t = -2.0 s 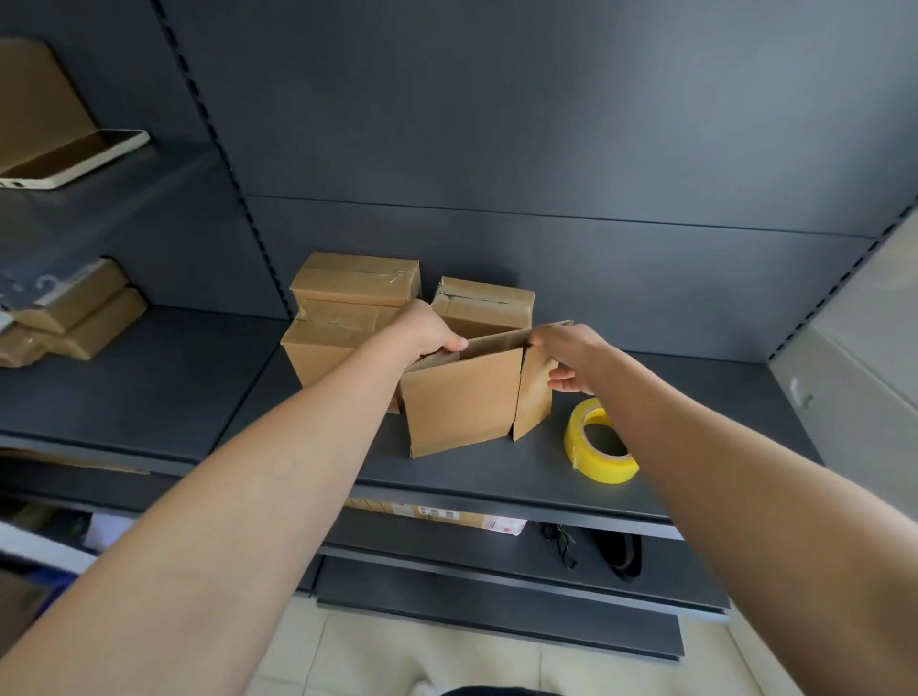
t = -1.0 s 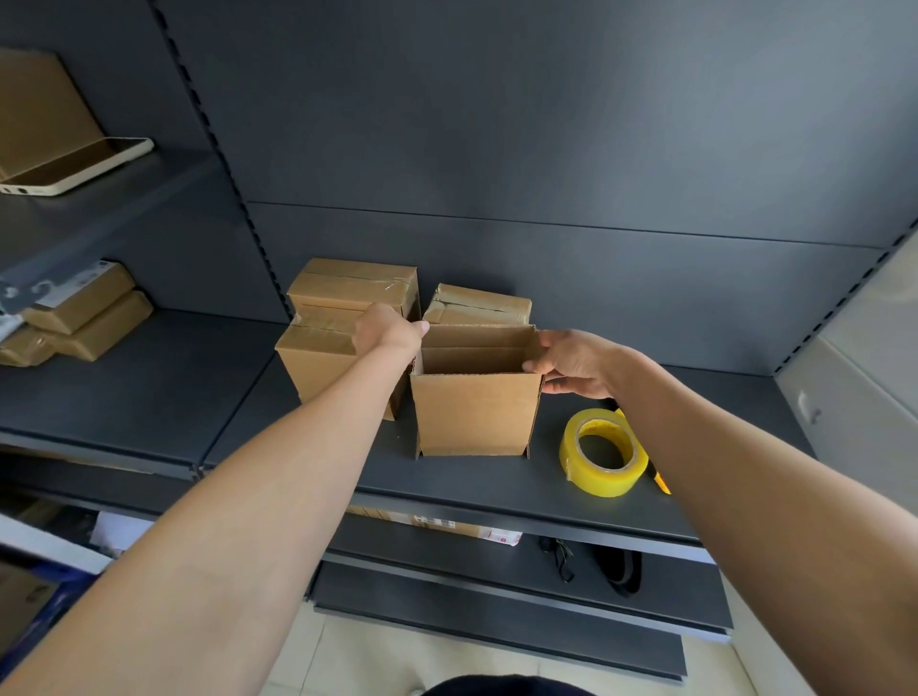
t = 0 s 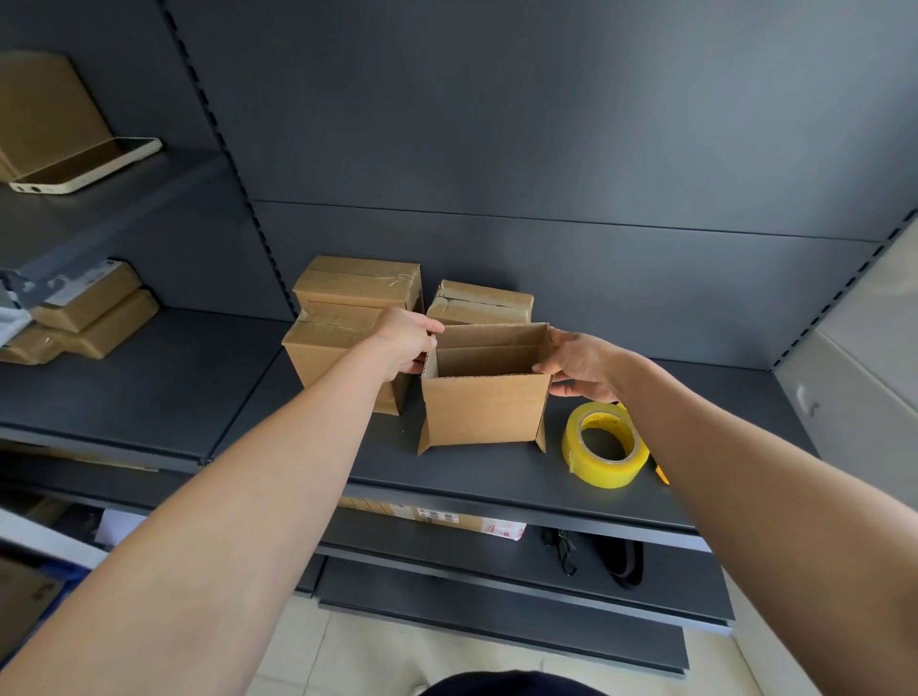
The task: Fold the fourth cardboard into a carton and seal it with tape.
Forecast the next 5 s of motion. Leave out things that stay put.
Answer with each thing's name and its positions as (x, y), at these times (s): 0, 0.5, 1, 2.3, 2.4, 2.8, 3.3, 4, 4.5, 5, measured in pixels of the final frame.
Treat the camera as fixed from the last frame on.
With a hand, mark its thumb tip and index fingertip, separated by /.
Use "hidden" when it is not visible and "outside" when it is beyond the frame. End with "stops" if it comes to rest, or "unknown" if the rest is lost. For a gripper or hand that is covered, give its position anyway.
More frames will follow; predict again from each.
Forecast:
left hand: (431, 341)/(444, 326) (432, 348)/(443, 318) (439, 354)/(448, 325) (447, 387)/(449, 349) (440, 386)/(448, 349) (450, 387)/(454, 347) (455, 375)/(458, 362) (459, 372)/(457, 363) (449, 377)/(429, 320) (458, 364)/(452, 364)
right hand: (532, 375)/(524, 342) (526, 374)/(519, 347) (521, 381)/(516, 354) (534, 357)/(522, 345) (535, 359)/(524, 343) (518, 390)/(524, 355) (526, 389)/(523, 359) (538, 311)/(519, 360) (519, 328)/(520, 368) (512, 375)/(519, 356)

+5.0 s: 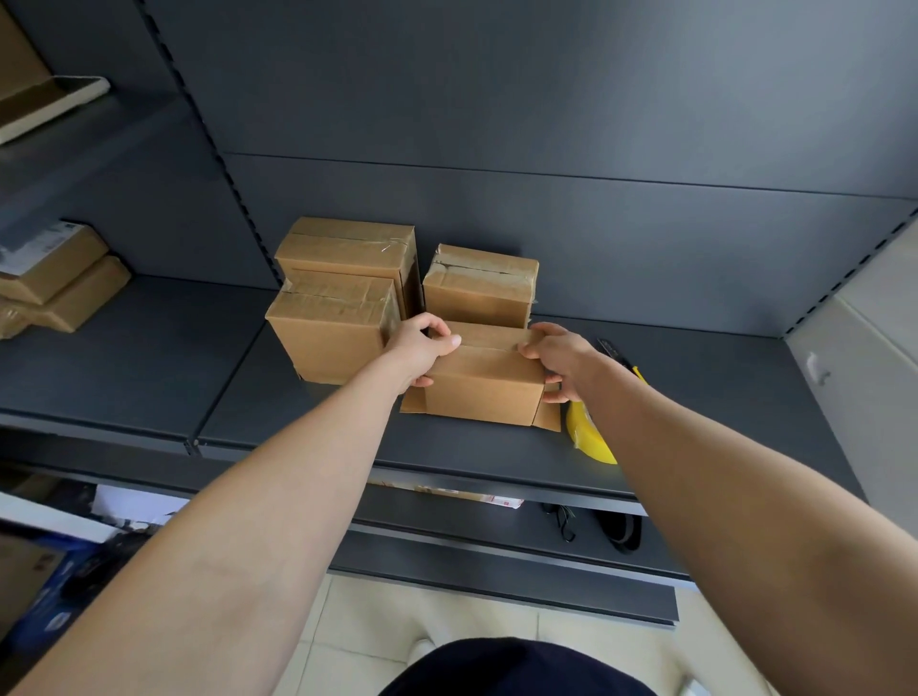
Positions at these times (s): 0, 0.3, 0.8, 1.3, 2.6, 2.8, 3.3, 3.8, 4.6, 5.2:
yellow tape roll: (590, 432) (590, 432) (623, 416) (606, 337) (518, 321) (515, 318) (485, 313) (484, 320) (498, 324) (553, 353)
left hand: (458, 338)/(451, 338) (457, 337)/(453, 334) (452, 337)/(472, 340) (468, 334)/(477, 342) (479, 313)/(485, 312) (477, 315)/(483, 317) (442, 297)/(443, 296) (461, 315)/(462, 320) (457, 318)/(461, 318) (445, 305)/(450, 308)
right hand: (516, 349)/(523, 328) (585, 370)/(583, 370) (587, 409)/(601, 399) (574, 292)/(589, 300) (470, 288)/(507, 296) (474, 313)/(500, 303) (438, 298)/(500, 296) (444, 314)/(493, 304) (501, 265)/(533, 290) (509, 301)/(553, 296)

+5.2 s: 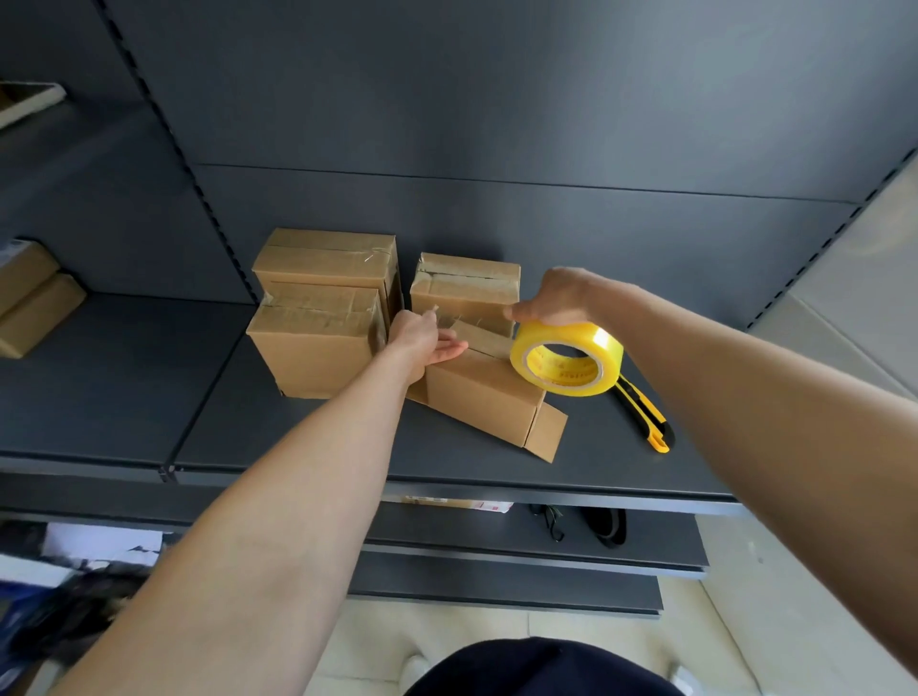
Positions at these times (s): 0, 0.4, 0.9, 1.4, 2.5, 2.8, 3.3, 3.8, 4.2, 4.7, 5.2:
small brown cardboard carton: (483, 385) (482, 388) (484, 387) (483, 388) (502, 385) (505, 385) (510, 382) (513, 380) (515, 382) (499, 378) (494, 374)
yellow tape roll: (565, 356) (549, 358) (546, 358) (550, 357) (608, 385) (612, 405) (637, 412) (613, 424) (604, 429) (576, 435) (560, 437)
left hand: (434, 313)/(438, 316) (422, 334)/(429, 341) (430, 345)/(433, 349) (456, 325)/(450, 336) (466, 329)/(461, 332) (467, 330)/(463, 333) (468, 332)/(462, 335) (468, 331)/(461, 344) (472, 331)/(462, 348) (552, 368)/(513, 347) (528, 381)/(500, 345)
right hand: (499, 307)/(540, 301) (482, 322)/(516, 304) (479, 327)/(511, 310) (484, 326)/(519, 306) (539, 352)/(590, 355) (571, 363)/(600, 369) (581, 373)/(620, 380) (562, 385)/(593, 387) (561, 381)/(586, 395) (547, 392)/(554, 399) (547, 413)/(546, 415)

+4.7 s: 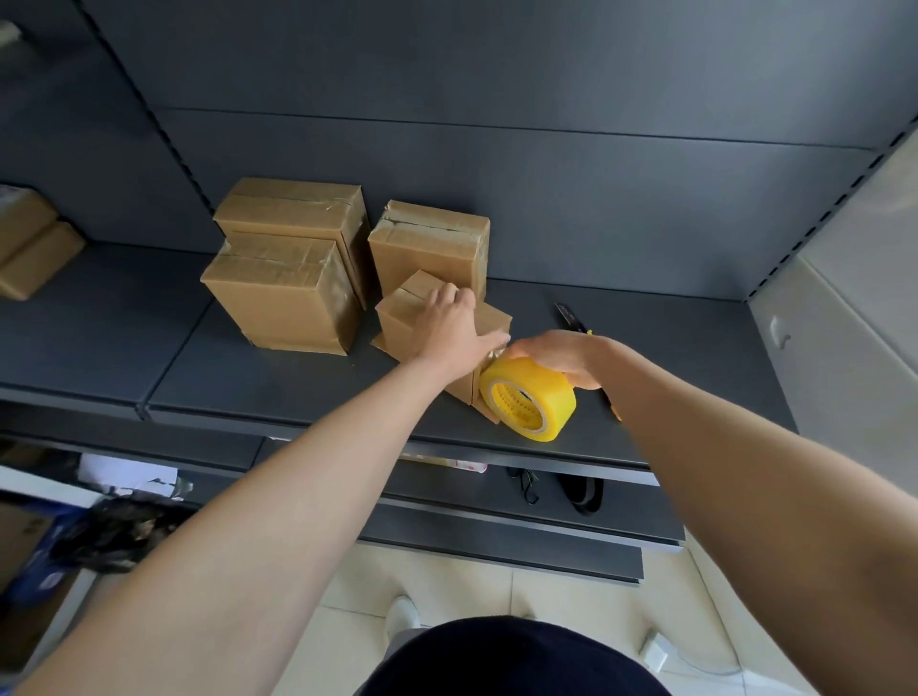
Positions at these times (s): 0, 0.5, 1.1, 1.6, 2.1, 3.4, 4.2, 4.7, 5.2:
yellow tape roll: (528, 397) (512, 401) (516, 405) (517, 400) (511, 392) (469, 409) (532, 388) (581, 362) (615, 362)
yellow and black utility knife: (585, 339) (585, 339) (585, 339) (585, 339) (609, 369) (522, 346) (556, 337) hidden hidden
left hand: (504, 327)/(469, 304) (480, 339)/(455, 301) (472, 346)/(460, 379) (486, 364)/(481, 369) (481, 346)/(474, 355) (463, 348)/(430, 375) (513, 342)/(511, 339) (561, 332)/(568, 332) (597, 354)/(592, 327)
right hand: (498, 351)/(512, 360) (493, 373)/(498, 375) (496, 379)/(493, 378) (569, 352)/(570, 349) (607, 381)/(613, 359) (560, 363)/(524, 334) (543, 320)/(549, 349) (586, 325)/(588, 329) (610, 328)/(615, 323)

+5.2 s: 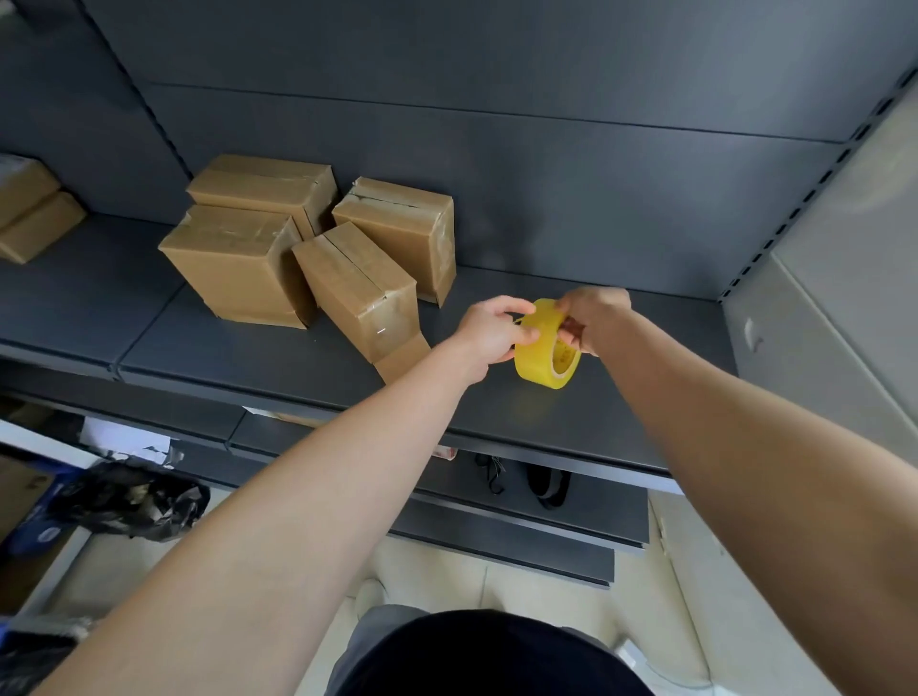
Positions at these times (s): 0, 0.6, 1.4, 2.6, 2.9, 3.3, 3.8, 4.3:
small brown cardboard carton: (359, 293) (359, 293) (341, 289) (344, 297) (350, 296) (346, 301) (308, 274) (284, 264)
yellow tape roll: (546, 344) (555, 367) (549, 347) stops
left hand: (537, 338)/(536, 312) (498, 342)/(507, 338) (326, 248)/(332, 238) (367, 259)/(352, 259) (356, 254)/(340, 249) (351, 249)/(333, 255) (300, 243)/(281, 235) (288, 238)/(269, 217)
right hand: (560, 316)/(562, 310) (557, 337)/(539, 326) (416, 314)/(408, 318) (370, 290)/(411, 311) (388, 301)/(414, 317) (408, 302)/(412, 312) (367, 273)/(369, 274) (355, 262)/(349, 258)

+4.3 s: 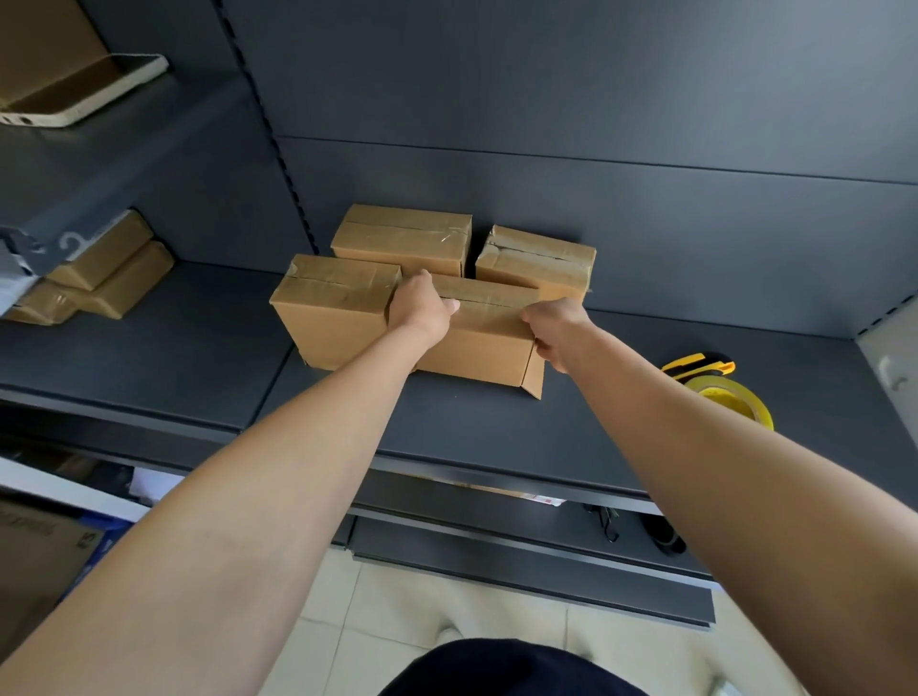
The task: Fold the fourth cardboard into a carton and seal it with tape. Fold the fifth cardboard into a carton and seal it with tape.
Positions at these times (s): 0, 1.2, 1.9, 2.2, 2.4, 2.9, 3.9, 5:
flat folded brown cardboard: hidden outside outside outside outside outside outside (479, 537)
left hand: (451, 296)/(422, 273) outside outside outside outside outside outside (385, 510)/(341, 483)
right hand: (535, 321)/(536, 320) outside outside outside outside outside outside (623, 499)/(627, 474)

